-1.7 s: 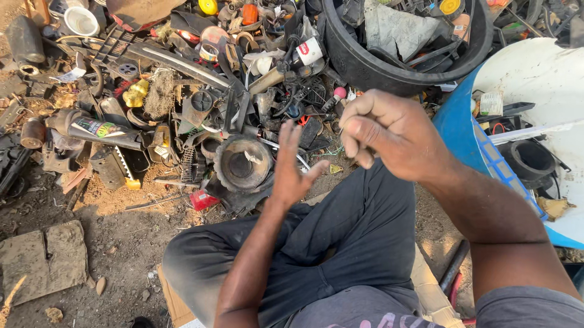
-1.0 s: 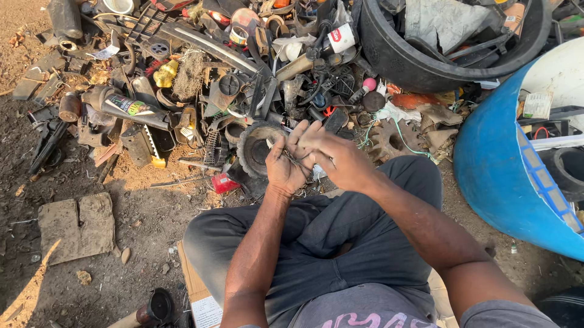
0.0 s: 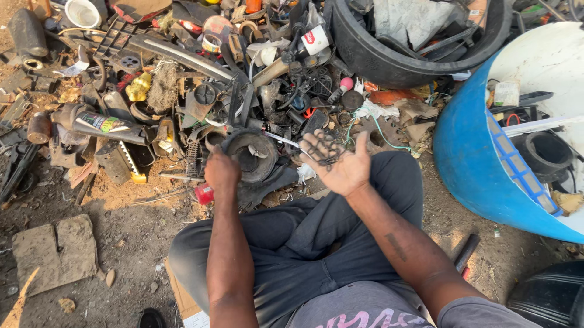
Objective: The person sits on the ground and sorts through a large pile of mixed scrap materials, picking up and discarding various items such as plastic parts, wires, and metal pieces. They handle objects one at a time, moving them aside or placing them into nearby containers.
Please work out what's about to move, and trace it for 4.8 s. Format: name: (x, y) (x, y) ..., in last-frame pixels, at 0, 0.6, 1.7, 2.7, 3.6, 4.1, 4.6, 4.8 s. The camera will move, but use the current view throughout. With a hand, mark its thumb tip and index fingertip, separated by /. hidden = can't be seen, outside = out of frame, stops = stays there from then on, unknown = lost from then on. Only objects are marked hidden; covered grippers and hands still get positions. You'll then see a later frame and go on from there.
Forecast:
round grey plastic wheel: (250, 156) (274, 149) outside stops
black plastic panel: (266, 185) (266, 185) (269, 149) outside outside stops
black bottle with green label: (105, 125) (105, 125) (105, 125) (105, 125) (241, 129) (278, 129) outside outside
dark perforated plastic casing: (114, 161) (114, 161) (114, 161) (114, 161) (114, 161) (127, 149) (257, 142) (271, 124)
left hand: (232, 151)/(216, 147) (245, 149)/(242, 150) (236, 149)/(229, 143) outside (228, 147)/(216, 144) (139, 152)/(130, 150) (246, 142)/(242, 129) (223, 148)/(215, 142)
right hand: (369, 131)/(320, 132) (306, 150)/(316, 127) (295, 148)/(309, 111) (259, 166)/(244, 148) (270, 140)/(264, 129) (279, 139)/(276, 124) stops

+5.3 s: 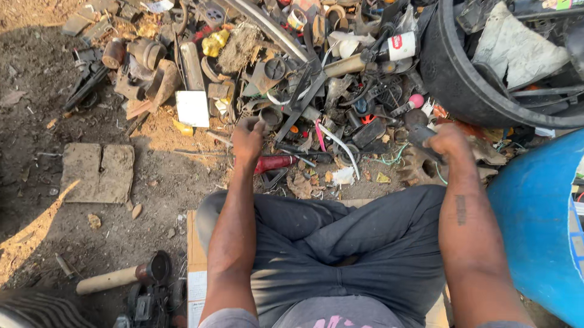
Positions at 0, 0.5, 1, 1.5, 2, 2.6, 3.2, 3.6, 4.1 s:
red plastic bottle: (270, 163) (256, 164) (359, 171) hidden hidden hidden hidden hidden hidden
small black plastic piece: hidden hidden hidden hidden (306, 165) (306, 173) (311, 173) (293, 170) (289, 168)
grey broom head with green socket: (240, 47) (240, 47) (240, 47) (240, 47) (240, 47) (240, 47) (240, 47) (246, 40) (215, 54)
left hand: (262, 118)/(260, 115) (278, 155)/(277, 147) (309, 151)/(308, 146) (289, 159)/(287, 157) (272, 132)/(267, 133) (246, 95)/(243, 88) (240, 86)/(235, 78) (246, 50)/(230, 22) (210, 72)/(211, 71)
right hand: (414, 136)/(421, 121) (536, 139)/(550, 125) (338, 179)/(350, 159) (390, 193)/(394, 172) (297, 171)/(303, 151) (300, 180)/(305, 158) (304, 180)/(311, 153) (295, 179)/(296, 157) (294, 167)/(298, 148)

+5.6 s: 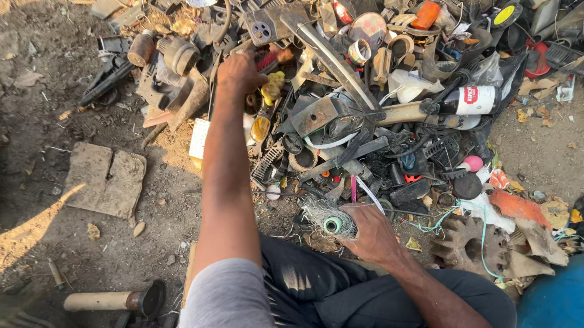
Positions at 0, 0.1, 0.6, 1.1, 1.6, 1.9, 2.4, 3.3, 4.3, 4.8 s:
grey broom head with green socket: (328, 217) (327, 214) (353, 198) (365, 209) stops
oval scrub brush with red bristles: (265, 61) (263, 59) (280, 170) (310, 167) (314, 170) (313, 172) (320, 187) (323, 172) (337, 212) (312, 177)
long flat black strip: (345, 159) (345, 159) (345, 159) (345, 159) (345, 159) (345, 159) (345, 159) (362, 168) hidden hidden
black plastic fragment: hidden hidden (364, 118) (384, 105) (466, 237) outside stops
left hand: (261, 74)/(254, 64) (263, 73)/(256, 62) (282, 164)/(281, 152) (311, 174)/(305, 164) (310, 169)/(308, 157) (309, 173)/(310, 163) (312, 192)/(312, 179) (318, 163)/(318, 148) (338, 202)/(337, 182) (312, 175)/(299, 156)
right hand: (338, 238)/(343, 207) (337, 236)/(343, 204) (363, 185)/(381, 157) (380, 112)/(375, 102) (518, 279)/(501, 257) outside (347, 118)/(365, 113) (382, 202)/(377, 192) (337, 214)/(342, 186) (393, 150)/(393, 140)

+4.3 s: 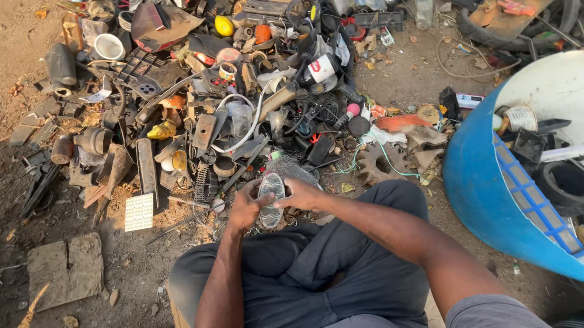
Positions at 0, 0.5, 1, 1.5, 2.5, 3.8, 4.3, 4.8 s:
oval scrub brush with red bristles: (271, 200) (245, 187) (231, 188) (227, 192) (222, 193) (208, 190) (212, 183) (215, 182)
left hand: (271, 192)/(266, 180) (247, 187)/(232, 178) (227, 180)/(220, 175) (221, 186)/(210, 182) (218, 189)/(207, 183) (201, 186)/(193, 181) (207, 181)/(196, 175) (213, 184)/(201, 179)
right hand: (277, 203)/(275, 183) (300, 137)/(296, 130) (279, 139)/(273, 138) (342, 97)/(358, 101) (329, 102)/(343, 87) (268, 118)/(270, 108) (336, 126)/(339, 105) (317, 85)/(321, 85)

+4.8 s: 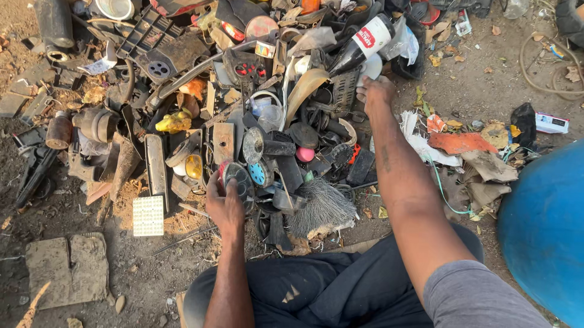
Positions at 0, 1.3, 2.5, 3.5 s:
oval scrub brush with red bristles: (235, 179) (233, 193) stops
dark bottle with white and red label: (368, 41) (368, 41) (383, 81) (297, 223)
compact disc: (370, 69) (471, 196) hidden hidden
left hand: (232, 183)/(218, 173) (257, 188)/(241, 173) (282, 193)/(278, 183) (281, 198)/(275, 190)
right hand: (365, 74)/(369, 73) (491, 219)/(498, 210) (344, 102)/(338, 91) (313, 172)/(310, 152)

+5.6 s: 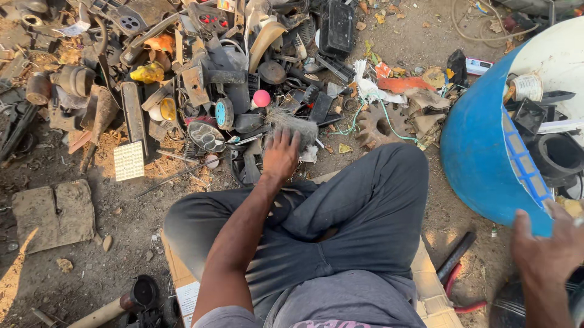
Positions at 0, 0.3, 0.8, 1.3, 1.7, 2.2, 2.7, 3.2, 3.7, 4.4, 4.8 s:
grey broom head with green socket: (292, 128) (256, 117) (335, 90) (299, 110) (327, 113) (321, 117) (288, 140) (285, 149) (289, 146) (292, 129) (297, 153)
black toy part with blue wheel: (223, 113) (223, 113) (223, 113) (223, 113) (223, 113) (223, 113) (216, 105) (193, 110) (220, 99) (287, 110) (278, 159)
left hand: (294, 146)/(296, 127) (244, 125)/(242, 106) (277, 133)/(266, 119) (244, 133)/(242, 133) (233, 131)/(219, 128) (213, 125)/(206, 123) (233, 118)/(221, 109) (222, 126)/(212, 118) (235, 119)/(223, 114) (228, 121)/(219, 126) (260, 136)/(259, 140)

